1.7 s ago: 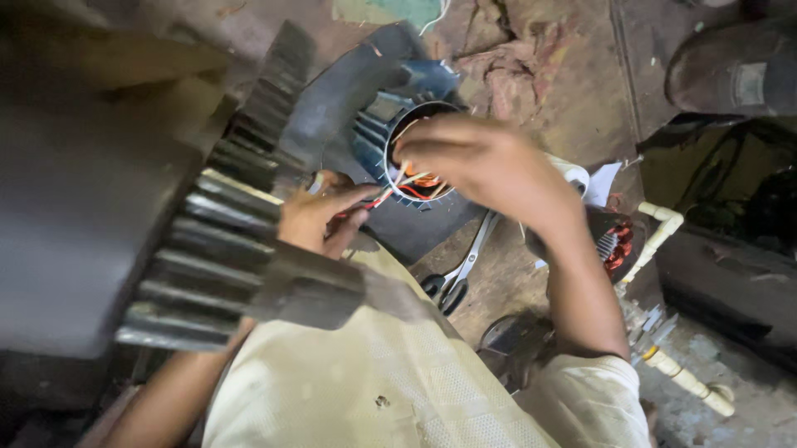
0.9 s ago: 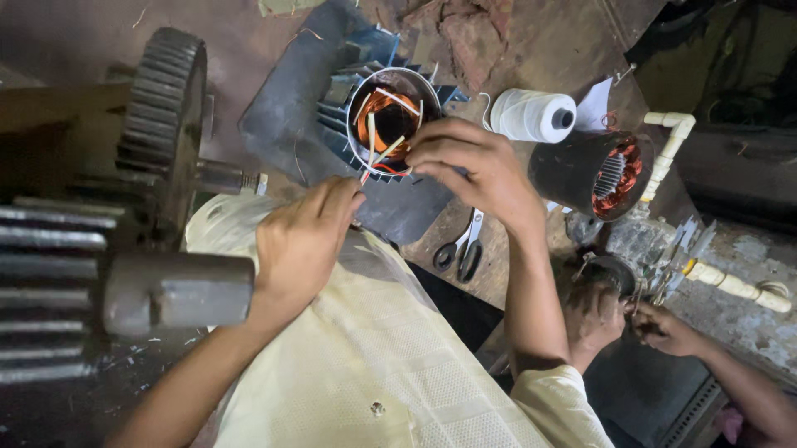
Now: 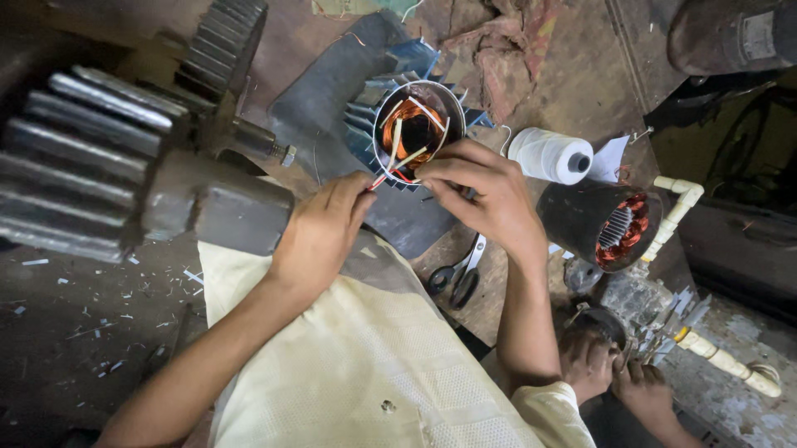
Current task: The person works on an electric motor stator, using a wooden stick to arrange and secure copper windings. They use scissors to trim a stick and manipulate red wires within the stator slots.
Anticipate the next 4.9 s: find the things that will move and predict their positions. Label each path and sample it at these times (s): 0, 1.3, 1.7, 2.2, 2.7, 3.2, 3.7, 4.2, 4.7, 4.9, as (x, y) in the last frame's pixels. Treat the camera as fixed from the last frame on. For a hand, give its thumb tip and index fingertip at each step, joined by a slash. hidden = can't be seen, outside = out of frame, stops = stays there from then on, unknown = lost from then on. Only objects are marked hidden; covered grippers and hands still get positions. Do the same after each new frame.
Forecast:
right hand: (427, 182)/(418, 170) (427, 176)/(410, 160) (423, 171)/(417, 157) (452, 157)/(445, 135) (446, 167)/(435, 153) (439, 174)/(437, 161) (444, 175)/(441, 162) (444, 174)/(440, 163) (447, 166)/(444, 157) (451, 170)/(444, 159)

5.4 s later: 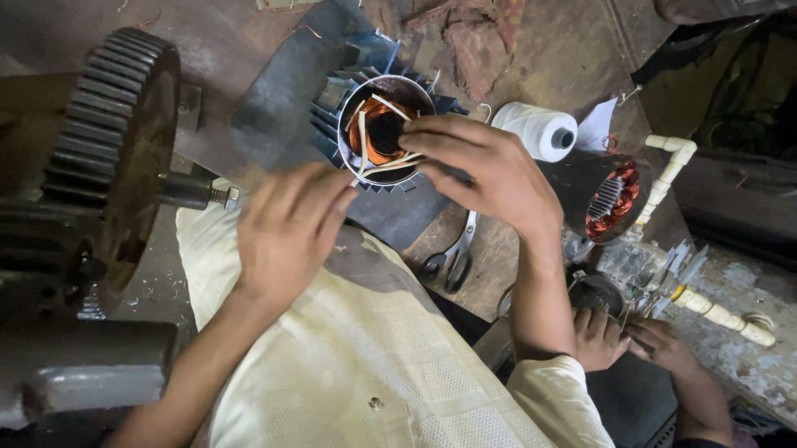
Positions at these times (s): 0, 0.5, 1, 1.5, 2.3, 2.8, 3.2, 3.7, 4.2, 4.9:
left hand: (354, 196)/(346, 173) (387, 177)/(379, 186) (354, 185)/(351, 165) (344, 184)/(332, 171) (340, 184)/(336, 169) (340, 182)/(342, 161) (342, 180)/(343, 161) (339, 182)/(344, 159) (342, 126)/(351, 93) (341, 69)/(342, 18)
right hand: (421, 164)/(408, 140) (435, 152)/(426, 132) (420, 176)/(411, 158) (396, 154)/(381, 127) (358, 122)/(369, 106) (362, 117)/(372, 112) (365, 110)/(370, 111) (359, 113)/(366, 104) (367, 126)/(384, 112) (445, 145)/(459, 121)

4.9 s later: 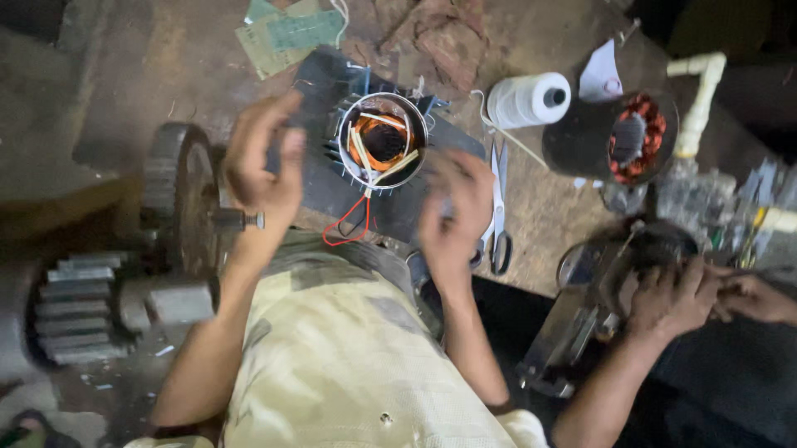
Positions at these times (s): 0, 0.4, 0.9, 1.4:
blue finned motor stator with copper windings: (381, 141) (380, 144) (375, 138) (381, 178)
left hand: (308, 134)/(297, 96) (368, 145)/(336, 63) (328, 47)/(364, 74) (361, 222)/(333, 190)
right hand: (413, 167)/(418, 144) (409, 157)/(437, 131) (452, 183)/(438, 142) (434, 163)/(416, 145)

